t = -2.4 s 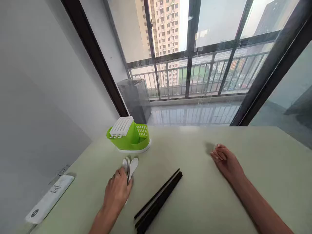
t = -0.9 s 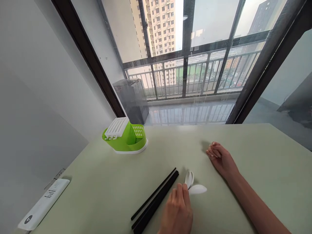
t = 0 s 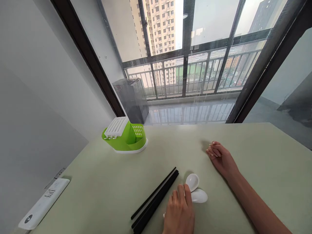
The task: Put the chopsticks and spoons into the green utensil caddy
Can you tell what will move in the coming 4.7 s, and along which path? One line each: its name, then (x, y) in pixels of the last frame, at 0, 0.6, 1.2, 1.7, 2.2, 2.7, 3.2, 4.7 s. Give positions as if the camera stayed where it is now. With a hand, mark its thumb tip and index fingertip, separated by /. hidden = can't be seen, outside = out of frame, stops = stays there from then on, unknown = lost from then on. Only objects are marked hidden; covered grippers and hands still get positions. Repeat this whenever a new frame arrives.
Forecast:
bunch of white spoons: (193, 190) (184, 197) stops
green utensil caddy: (124, 136) (124, 136) (127, 138) (165, 138) (187, 139) (186, 140) (187, 141) (188, 144)
left hand: (181, 200)/(186, 185) (185, 204)/(182, 179) (125, 135)/(120, 126) (173, 141)/(169, 127) (196, 149)/(197, 132) (150, 159)/(152, 159) (148, 160)/(151, 160) (153, 169)/(153, 170)
right hand: (211, 145)/(214, 145) (211, 145)/(213, 146) (211, 146)/(214, 145) (211, 146)/(214, 146) (212, 145)/(215, 145) (214, 139)/(212, 134) (204, 145)/(204, 137) (204, 147)/(204, 141)

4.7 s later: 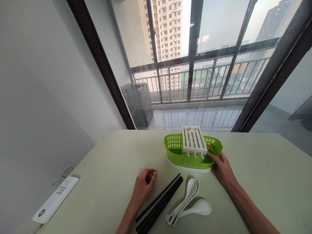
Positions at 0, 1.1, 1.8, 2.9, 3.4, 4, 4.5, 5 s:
pair of black chopsticks: hidden hidden hidden (159, 199) (163, 201) (163, 201) (159, 196) (151, 182)
right hand: (209, 154)/(209, 148) (230, 161)/(228, 156) (231, 161)/(229, 157) (231, 163)/(230, 159) (232, 163)/(230, 159) (236, 164)/(231, 159) (236, 165)/(232, 160) (245, 168)/(242, 168)

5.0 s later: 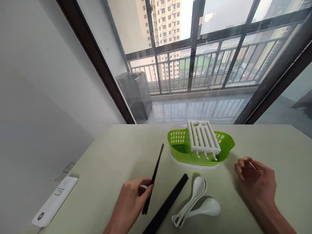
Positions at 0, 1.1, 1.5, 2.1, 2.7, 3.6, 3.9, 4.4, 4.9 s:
pair of black chopsticks: (153, 179) (183, 183) (180, 181) (180, 181) (181, 181) (179, 182) (180, 180) (153, 125) (178, 126)
left hand: (153, 185)/(154, 186) (193, 185)/(187, 186) (176, 175)/(174, 175) (171, 172)/(169, 169) (171, 171)/(170, 166) (169, 168)/(170, 174) (166, 166)/(170, 169) (149, 118)/(148, 120) (182, 119)/(178, 124)
right hand: (250, 161)/(247, 161) (213, 205)/(220, 229) (211, 203)/(231, 231) (210, 203)/(223, 220) (209, 207)/(223, 221) (209, 213)/(220, 220) (210, 206)/(221, 217) (237, 200)/(225, 202) (230, 202)/(217, 198)

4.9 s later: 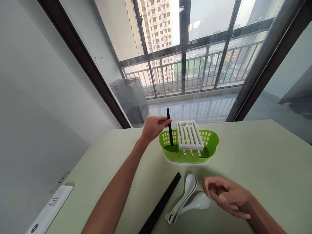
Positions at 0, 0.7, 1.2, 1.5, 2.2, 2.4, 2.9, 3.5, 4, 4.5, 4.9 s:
pair of black chopsticks: hidden hidden hidden hidden (162, 194) (162, 194) (163, 195) (161, 194) (156, 190) (162, 177) (172, 177)
left hand: (173, 121)/(171, 126) (170, 122)/(170, 119) (165, 170)/(164, 174) (164, 200)/(162, 199) (161, 205)/(158, 202) (160, 207)/(158, 203) (159, 207)/(159, 202) (153, 205)/(156, 202) (147, 195)/(151, 201) (161, 173)/(158, 171) (169, 173)/(166, 172)
right hand: (222, 198)/(211, 196) (219, 199)/(206, 196) (219, 198)/(208, 196) (220, 198)/(209, 196) (219, 199)/(206, 196) (219, 200)/(206, 196) (218, 199)/(206, 195) (217, 199)/(205, 195) (217, 199)/(206, 195) (216, 198)/(209, 197) (209, 191)/(209, 200)

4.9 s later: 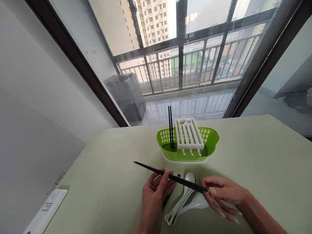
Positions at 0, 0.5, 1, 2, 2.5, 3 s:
pair of black chopsticks: (171, 177) (176, 178) (175, 177) (169, 172) (167, 173) (134, 127)
left hand: (168, 173)/(164, 171) (176, 174)/(174, 173) (176, 174)/(174, 173) (168, 169)/(168, 168) (159, 165)/(162, 166) (137, 123)/(136, 124)
right hand: (208, 189)/(208, 197) (208, 191)/(216, 200) (206, 185)/(209, 202) (199, 185)/(207, 207) (198, 187)/(205, 208) (201, 194)/(196, 201)

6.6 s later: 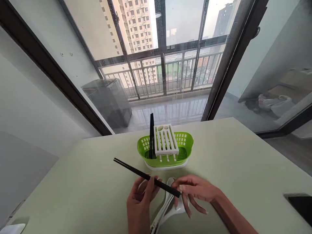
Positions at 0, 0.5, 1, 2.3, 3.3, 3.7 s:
pair of black chopsticks: (148, 177) (144, 180) (144, 178) (116, 140) (148, 137) (148, 138)
left hand: (154, 178)/(149, 177) (155, 179)/(151, 180) (136, 177)/(136, 177) (120, 140)/(114, 141) (151, 132)/(149, 131) (134, 148)/(136, 148)
right hand: (181, 189)/(172, 194) (176, 177)/(179, 190) (178, 180)/(178, 188) (186, 180)/(176, 173) (183, 178)/(175, 175) (183, 178)/(174, 175)

